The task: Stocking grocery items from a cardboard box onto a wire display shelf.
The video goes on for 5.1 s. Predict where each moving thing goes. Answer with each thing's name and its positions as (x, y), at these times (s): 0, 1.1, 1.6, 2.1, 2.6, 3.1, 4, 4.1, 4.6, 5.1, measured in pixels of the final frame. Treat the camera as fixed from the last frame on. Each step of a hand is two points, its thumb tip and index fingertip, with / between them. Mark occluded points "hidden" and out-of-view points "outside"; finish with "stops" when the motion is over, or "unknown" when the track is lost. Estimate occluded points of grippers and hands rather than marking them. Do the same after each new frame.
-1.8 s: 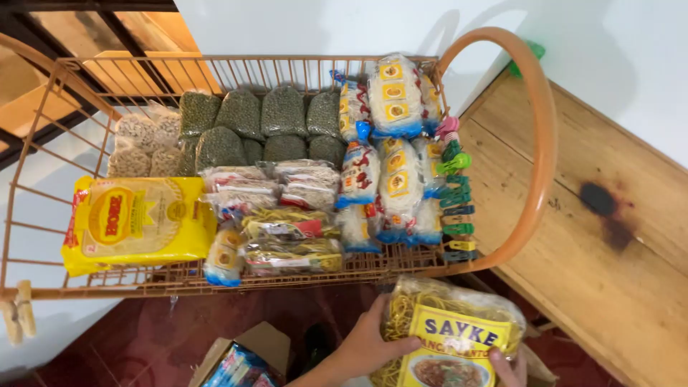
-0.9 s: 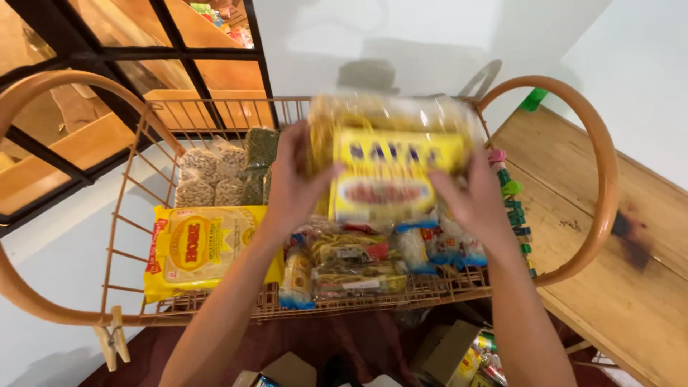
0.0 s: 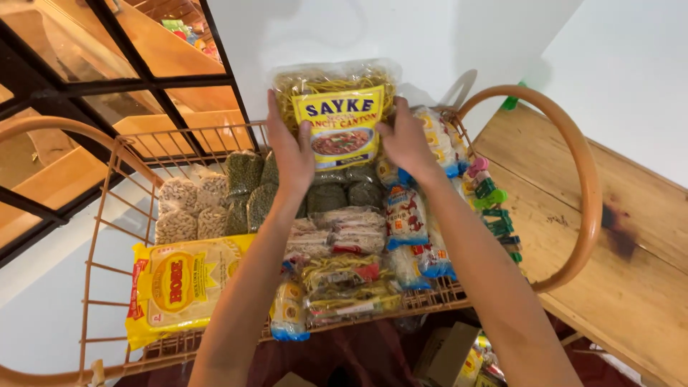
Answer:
yellow Sayke pancit canton noodle pack: (338, 116) (339, 123) (299, 125) stops
yellow Sayke pancit canton noodle pack: hidden hidden hidden hidden (445, 386) (445, 386) (445, 386) (445, 386) (428, 378) (433, 374)
left hand: (306, 121)/(269, 92) (313, 133)/(260, 99) (314, 150)/(263, 114) (455, 279)/(453, 247) (543, 375)/(548, 359) outside outside/(441, 384) outside outside/(415, 363) outside/(415, 360)
right hand: (378, 122)/(395, 96) (378, 141)/(395, 104) (380, 157)/(403, 123) (477, 286)/(511, 262) outside outside outside outside outside/(444, 386) outside/(434, 374)

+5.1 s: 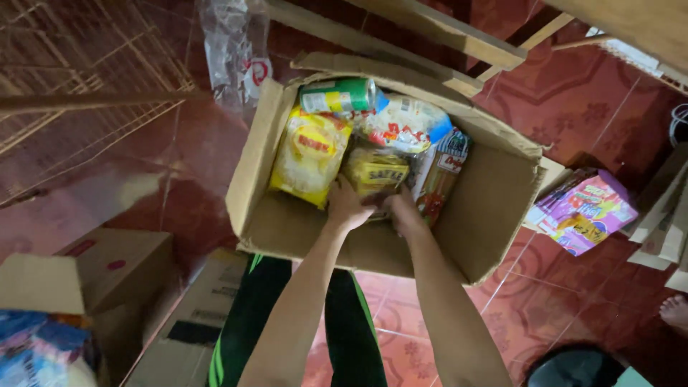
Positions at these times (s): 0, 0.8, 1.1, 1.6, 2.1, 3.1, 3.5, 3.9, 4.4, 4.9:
yellow Sayke pancit canton noodle pack: (378, 177) (345, 196) (308, 338) hidden hidden hidden hidden hidden hidden hidden
left hand: (377, 206)/(337, 171) (306, 276)/(257, 196) outside/(148, 385) unknown
right hand: (381, 207)/(376, 182) (416, 199)/(410, 177) (452, 296)/(392, 258) unknown

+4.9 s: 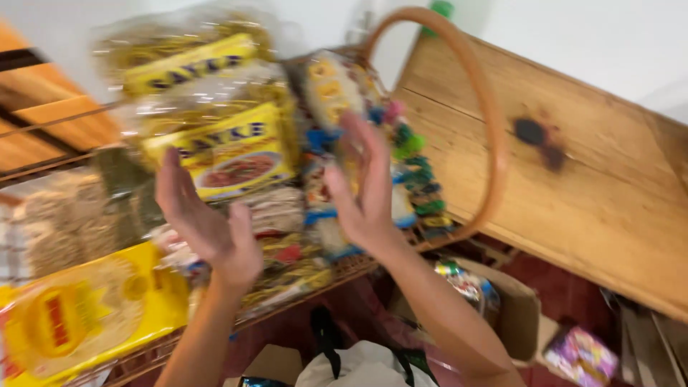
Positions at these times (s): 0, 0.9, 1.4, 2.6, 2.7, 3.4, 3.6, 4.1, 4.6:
left hand: (241, 196)/(162, 170) (513, 366)/(521, 344) outside/(508, 374) (425, 346)/(428, 334) (421, 345)/(424, 332) (416, 348)/(418, 335) (415, 350)/(418, 336) (411, 347)/(412, 336) (411, 331)/(405, 329)
right hand: (333, 168)/(360, 117) (529, 353)/(542, 344) outside (443, 337)/(444, 337) (436, 329)/(437, 330) (437, 326)/(437, 320) (437, 323)/(434, 324) (436, 328)/(436, 324) (440, 351)/(439, 342)

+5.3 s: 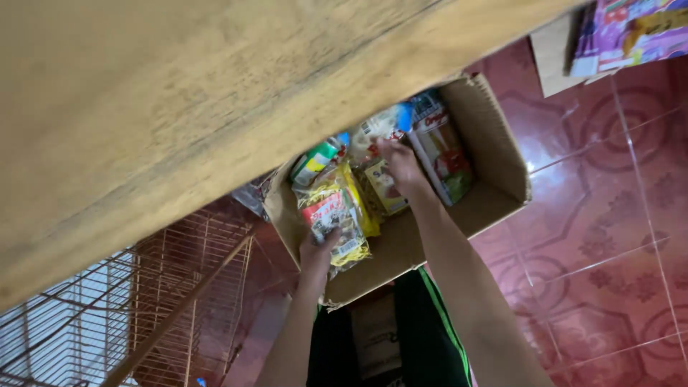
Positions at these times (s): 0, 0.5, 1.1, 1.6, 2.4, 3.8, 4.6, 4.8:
small Osaka noodle pack with red label: (333, 223) (330, 231) (355, 272) (320, 253) outside hidden hidden outside
small Osaka noodle pack with red label: hidden hidden hidden (371, 192) outside hidden hidden outside
white and blue bag with red lettering: (380, 131) (444, 159) (433, 166) (425, 171) (425, 171) hidden hidden hidden
left hand: (336, 231)/(333, 223) (329, 235)/(325, 227) (337, 244)/(327, 234) (322, 257)/(318, 244) outside unknown
right hand: (379, 143)/(372, 143) (428, 167)/(441, 164) (381, 173)/(378, 162) (385, 200)/(383, 189) outside unknown

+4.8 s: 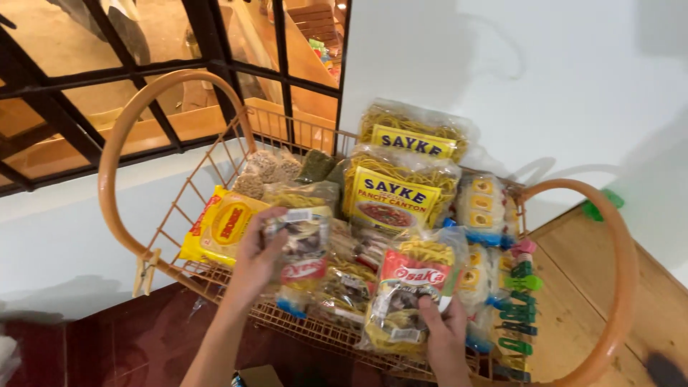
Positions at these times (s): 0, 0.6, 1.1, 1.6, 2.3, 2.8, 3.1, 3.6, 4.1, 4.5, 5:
small Osaka noodle pack with red label: (412, 292) (334, 284) (319, 239) (312, 232) (311, 233) (285, 184) (268, 173) (263, 167) (262, 175) (254, 174) (256, 176)
small Osaka noodle pack with red label: (302, 239) (238, 177) (253, 126) (253, 130) (252, 146) (249, 158) (234, 161) (236, 164) (234, 170) (224, 164) (227, 167)
left hand: (287, 232)/(286, 213) (232, 175)/(218, 141) (254, 159)/(259, 135) (251, 169)/(262, 137) (243, 169)/(250, 140) (247, 156)/(254, 144) (246, 204)/(242, 180) (250, 208)/(245, 189) (255, 223)/(249, 207) (245, 221)/(229, 193) (238, 217)/(230, 192)
right hand: (426, 298)/(427, 280) (352, 283)/(348, 275) (343, 247)/(342, 236) (339, 236)/(337, 225) (338, 237)/(333, 227) (310, 201)/(310, 188) (288, 192)/(297, 182) (276, 179)/(279, 170) (262, 167)/(280, 153) (253, 171)/(276, 162) (253, 177)/(273, 160)

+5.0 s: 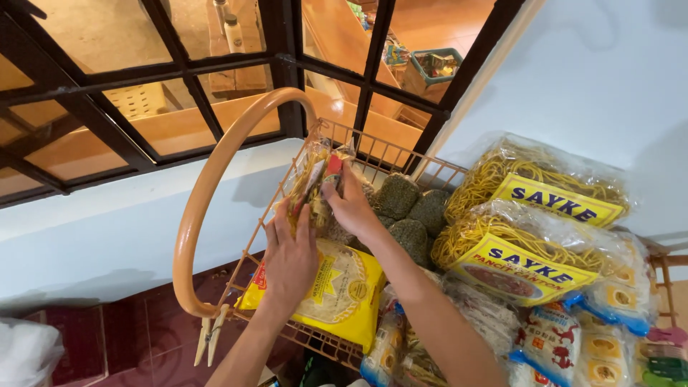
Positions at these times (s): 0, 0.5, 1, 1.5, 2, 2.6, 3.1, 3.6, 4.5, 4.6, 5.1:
small Osaka noodle pack with red label: (331, 185) (330, 188) (340, 190) (339, 212) (339, 212) hidden hidden hidden hidden hidden hidden
small Osaka noodle pack with red label: (305, 181) (308, 183) (314, 198) (314, 198) (314, 198) hidden hidden hidden hidden hidden hidden
left hand: (311, 231)/(304, 204) (315, 231)/(306, 206) (327, 236)/(312, 207) (400, 283)/(392, 250) (529, 386)/(546, 360) outside outside outside outside outside outside
right hand: (323, 181)/(342, 158) (326, 189)/(342, 167) (337, 206)/(343, 180) (400, 248)/(403, 212) outside/(597, 365) outside outside outside outside outside outside

